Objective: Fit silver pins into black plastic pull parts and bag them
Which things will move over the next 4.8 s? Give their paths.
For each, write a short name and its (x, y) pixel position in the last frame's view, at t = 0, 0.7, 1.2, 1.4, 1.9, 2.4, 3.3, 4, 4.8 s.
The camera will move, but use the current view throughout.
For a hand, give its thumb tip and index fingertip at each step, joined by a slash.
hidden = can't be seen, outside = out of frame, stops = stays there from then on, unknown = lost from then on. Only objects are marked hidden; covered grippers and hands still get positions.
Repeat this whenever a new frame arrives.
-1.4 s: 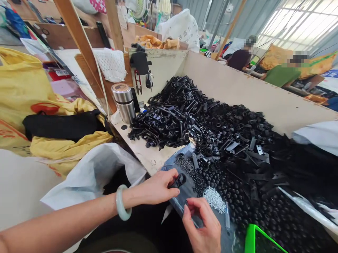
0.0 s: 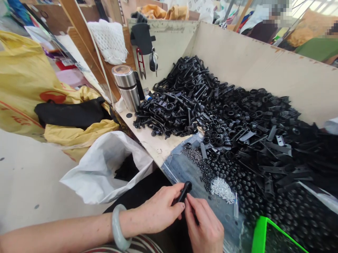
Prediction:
black plastic pull part with ring end: (184, 193) (184, 192) (183, 192) (184, 192) (183, 194) (182, 194) (182, 194) (181, 194) (179, 197)
left hand: (184, 206)/(190, 202) (181, 206)/(192, 196) (183, 206)/(192, 200) (182, 207)/(190, 202) (182, 210)/(192, 201) (181, 210)/(192, 200) (178, 210)/(191, 197) (176, 208)/(187, 191) (177, 215)/(190, 204)
right hand: (189, 206)/(185, 197) (191, 202)/(186, 198) (188, 205)/(186, 196) (188, 205)/(185, 196) (188, 207)/(185, 199) (187, 207)/(185, 197) (186, 207)/(183, 197) (187, 207)/(182, 199) (185, 206)/(182, 206)

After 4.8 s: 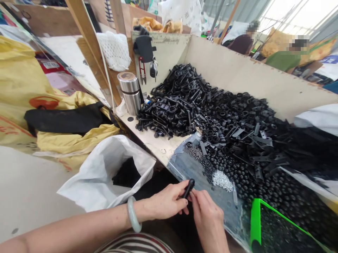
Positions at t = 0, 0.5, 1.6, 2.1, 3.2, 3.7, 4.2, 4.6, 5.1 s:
black plastic pull part with ring end: (188, 190) (191, 190) (190, 188) (190, 186) (188, 184) (186, 166) (189, 164) (199, 161) (202, 163)
flat black plastic cover plate: hidden hidden hidden hidden hidden hidden hidden (235, 171) (205, 169)
left hand: (188, 205)/(198, 194) (196, 205)/(203, 194) (193, 203)/(197, 194) (192, 202)/(197, 193) (192, 196)/(197, 182) (193, 168)/(187, 162) (197, 162)/(195, 169) (206, 166)/(208, 160) (209, 170)/(207, 163)
right hand: (195, 196)/(190, 197) (201, 198)/(195, 191) (200, 194)/(194, 191) (198, 193)/(194, 191) (200, 196)/(190, 187) (223, 197)/(218, 188) (247, 155)/(242, 154) (240, 164)/(235, 163) (208, 181)/(208, 168)

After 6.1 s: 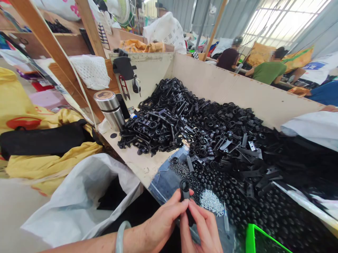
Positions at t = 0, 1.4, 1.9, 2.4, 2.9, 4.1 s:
black plastic pull part with ring end: (186, 197) (183, 209) (176, 191) (187, 208) stops
flat black plastic cover plate: (187, 202) (182, 210) (177, 194) hidden hidden hidden
small round black cap: hidden hidden hidden hidden (212, 206) (192, 211)
left hand: (189, 202)/(194, 193) (187, 214)/(192, 220) (179, 194)/(183, 182) (179, 201)/(190, 208) (185, 208)/(195, 204) (185, 207)/(190, 206)
right hand: (186, 212)/(186, 204) (188, 211)/(186, 198) (181, 208)/(178, 203) (209, 203)/(206, 194) (215, 208)/(211, 201) (192, 219)/(196, 210)

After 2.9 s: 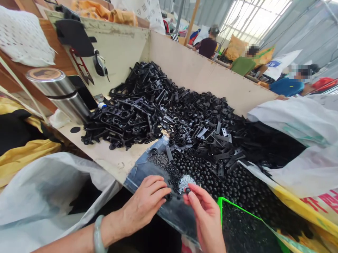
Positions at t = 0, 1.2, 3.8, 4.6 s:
small round black cap: (187, 190) (169, 198) hidden hidden
grey electric screwdriver: hidden hidden outside (221, 217)
left hand: (162, 196)/(173, 191) (162, 195)/(168, 193) (171, 202)/(172, 202) (170, 203)/(173, 202)
right hand: (190, 192)/(188, 185) (169, 205)/(174, 196) (255, 252)/(247, 226) (192, 195)/(193, 195)

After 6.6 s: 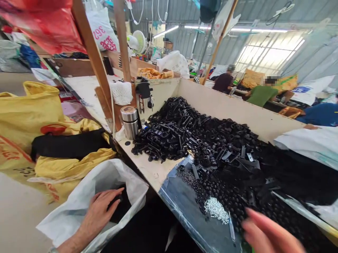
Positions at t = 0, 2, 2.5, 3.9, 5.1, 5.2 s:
black plastic pull part with ring end: hidden hidden (190, 202) (192, 194) hidden hidden
left hand: (121, 197)/(125, 190) (121, 196)/(124, 190) (140, 157)/(142, 155) (172, 177)/(175, 180) (182, 191)/(184, 193) (184, 190)/(187, 192)

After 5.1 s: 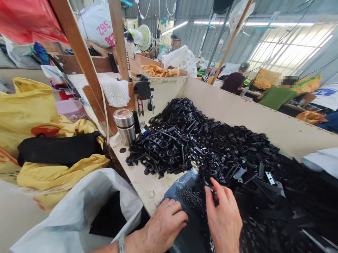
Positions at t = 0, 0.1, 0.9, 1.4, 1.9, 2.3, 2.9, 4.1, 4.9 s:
black plastic pull part with ring end: hidden hidden (178, 213) (175, 218) (171, 210) (169, 207) (175, 194) (171, 199) (171, 199)
flat black plastic cover plate: (212, 191) (211, 188) (199, 168) stops
left hand: (182, 220)/(184, 223) (184, 218)/(188, 222) (172, 200)/(177, 203) (181, 217)/(181, 204) (176, 219)/(177, 198) (170, 213)/(178, 189) (171, 203)/(183, 191) (188, 229)/(188, 240) (201, 232)/(204, 246)
right hand: (206, 187)/(210, 178) (197, 177)/(200, 168) (186, 242)/(179, 228) outside/(170, 242) outside/(187, 240) (196, 217)/(195, 216) (201, 234)/(199, 231) (207, 233)/(206, 229) (215, 243)/(209, 238)

